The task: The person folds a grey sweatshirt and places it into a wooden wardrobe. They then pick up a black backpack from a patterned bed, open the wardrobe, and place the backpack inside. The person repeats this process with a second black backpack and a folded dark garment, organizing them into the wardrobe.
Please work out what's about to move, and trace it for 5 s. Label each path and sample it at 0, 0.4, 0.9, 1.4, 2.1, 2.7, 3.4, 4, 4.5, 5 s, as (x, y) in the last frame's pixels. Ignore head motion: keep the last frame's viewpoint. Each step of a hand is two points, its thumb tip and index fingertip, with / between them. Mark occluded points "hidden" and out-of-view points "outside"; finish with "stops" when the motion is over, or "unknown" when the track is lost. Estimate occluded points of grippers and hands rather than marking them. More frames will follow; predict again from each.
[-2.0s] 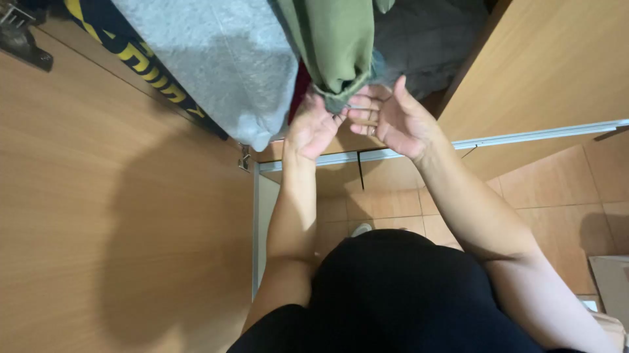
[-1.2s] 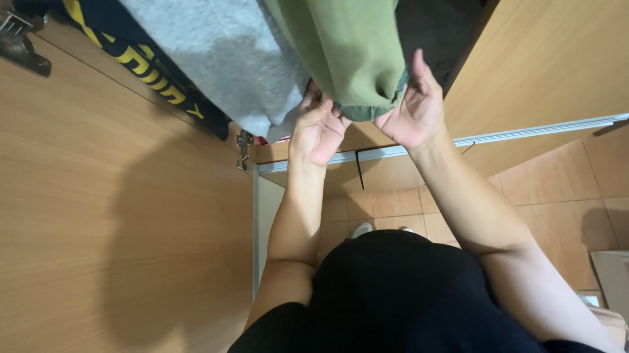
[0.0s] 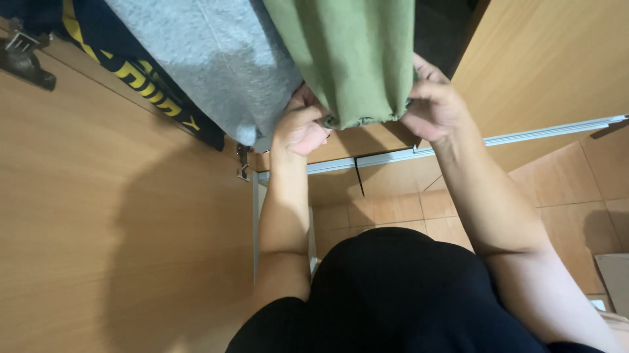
olive green jacket: (356, 59) (355, 40) (348, 38) (355, 41) (333, 46) (352, 37) (352, 58) stops
grey sweatshirt: (221, 59) (221, 59) (221, 59) (221, 59) (221, 59) (221, 59) (255, 99) (258, 100) (259, 100) (254, 96)
left hand: (329, 107)/(333, 74) (339, 60)/(325, 21) (312, 38)/(308, 18) (350, 79)/(340, 74) (311, 71)/(303, 75) (331, 85)/(302, 56) (254, 156)/(274, 149) (290, 150)/(295, 138) (295, 143)/(296, 131) (253, 126)/(245, 125)
right hand: (404, 91)/(386, 49) (390, 56)/(395, 12) (398, 40)/(396, 26) (381, 55)/(373, 12) (375, 113)/outside (398, 79)/(396, 38) (312, 135)/(299, 158) (310, 141)/(296, 138) (320, 131)/(318, 116) (332, 108)/(337, 107)

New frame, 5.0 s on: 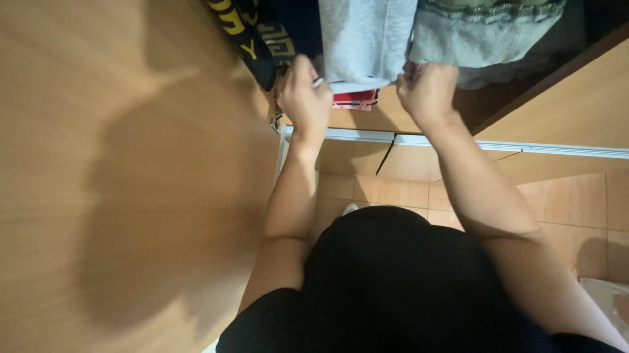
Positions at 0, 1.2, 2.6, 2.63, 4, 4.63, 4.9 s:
grey sweatshirt: (364, 41) (344, 46) (365, 51) (366, 51) (339, 31) (329, 38) (346, 38)
left hand: (316, 76)/(310, 73) (323, 100)/(330, 81) (338, 114)/(340, 78) (340, 114)/(341, 79) (313, 52)/(299, 18) (316, 70)/(313, 34) (319, 68)/(319, 41)
right hand: (401, 76)/(409, 77) (369, 79)/(358, 75) (385, 87)/(377, 66) (383, 85)/(380, 62) (394, 44)/(389, 37) (376, 71)/(381, 42) (393, 57)/(399, 39)

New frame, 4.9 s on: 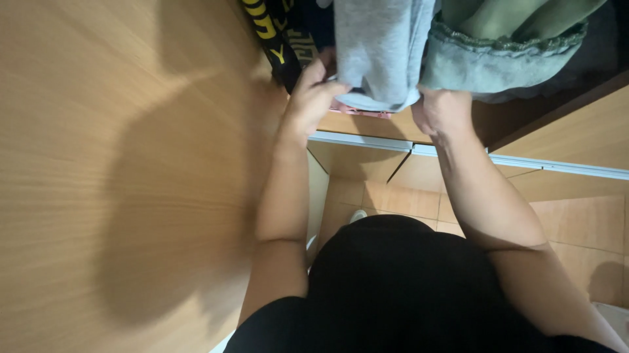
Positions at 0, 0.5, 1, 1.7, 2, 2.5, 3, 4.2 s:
grey sweatshirt: (381, 51) (377, 52) (381, 58) (363, 39) (364, 47) (324, 57) (371, 52) (385, 40)
left hand: (342, 76)/(344, 49) (333, 78)/(354, 59) (338, 83)/(348, 66) (329, 41)/(324, 13) (342, 52)/(339, 26) (312, 68)/(312, 40) (334, 112)/(318, 71) (347, 79)/(340, 69)
right hand: (418, 69)/(425, 51) (424, 82)/(408, 46) (406, 93)/(416, 59) (424, 68)/(420, 51) (370, 129)/(389, 79) (341, 151)/(337, 134) (404, 109)/(402, 100) (405, 116)/(420, 53)

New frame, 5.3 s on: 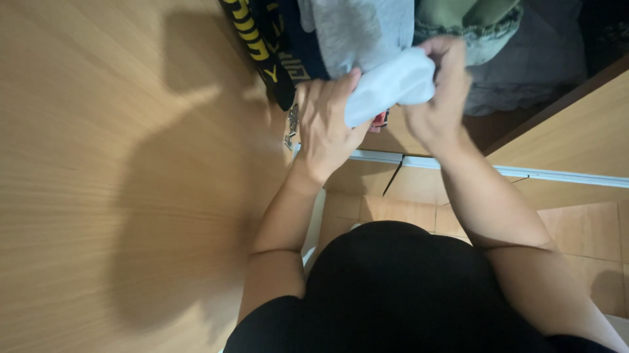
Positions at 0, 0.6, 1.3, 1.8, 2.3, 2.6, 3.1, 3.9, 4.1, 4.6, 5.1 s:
grey sweatshirt: (371, 54) (376, 52) (356, 38) (333, 21) outside outside hidden hidden hidden hidden hidden
left hand: (378, 106)/(354, 73) (371, 98)/(334, 68) (325, 78)/(306, 76) (306, 51)/(319, 26) (425, 134)/(431, 137) (522, 197)/(524, 202) outside outside outside outside outside
right hand: (403, 70)/(425, 56) (413, 52)/(436, 55) (389, 70)/(429, 63) (371, 102)/(382, 70) (440, 146)/(445, 135) (539, 210)/(548, 203) outside outside outside outside outside

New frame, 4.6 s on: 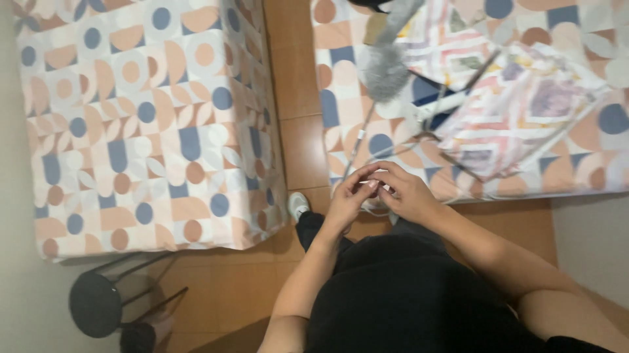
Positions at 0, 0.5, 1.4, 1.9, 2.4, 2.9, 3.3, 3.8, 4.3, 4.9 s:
black bag with white lettering: (371, 4) (371, 4) (371, 4) (371, 4) (371, 4) outside outside outside outside (322, 61)
left hand: (375, 183)/(378, 167) (219, 180)/(219, 172) outside outside outside outside outside outside outside outside
right hand: (378, 190)/(369, 176) (216, 183)/(201, 172) outside outside outside outside outside outside outside outside

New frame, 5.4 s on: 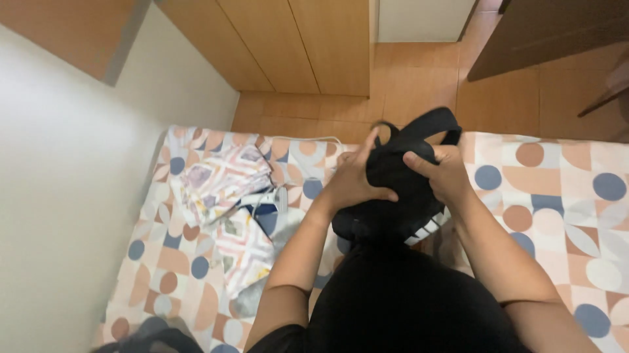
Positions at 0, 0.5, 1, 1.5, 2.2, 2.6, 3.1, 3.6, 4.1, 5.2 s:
black bag with white lettering: (398, 186) (374, 108) (368, 48) (355, 47) (363, 51) (347, 49) (301, 53) (268, 30) (276, 26) (266, 19)
small wooden wardrobe door: (336, 47) (336, 47) (336, 47) (336, 47) (336, 47) (336, 47) (336, 47) (336, 47) (350, 24) (348, 53)
left hand: (395, 202)/(376, 129) (370, 83)/(357, 74) (360, 8)/(348, 8) (352, 2)/(342, 6) (361, 7)/(351, 12) (343, 7)/(334, 11) (291, 10)/(282, 14) outside outside outside
right hand: (409, 154)/(405, 158) (369, 50)/(375, 58) outside outside outside outside outside (370, 11)/(379, 2) outside (330, 26)/(333, 32)

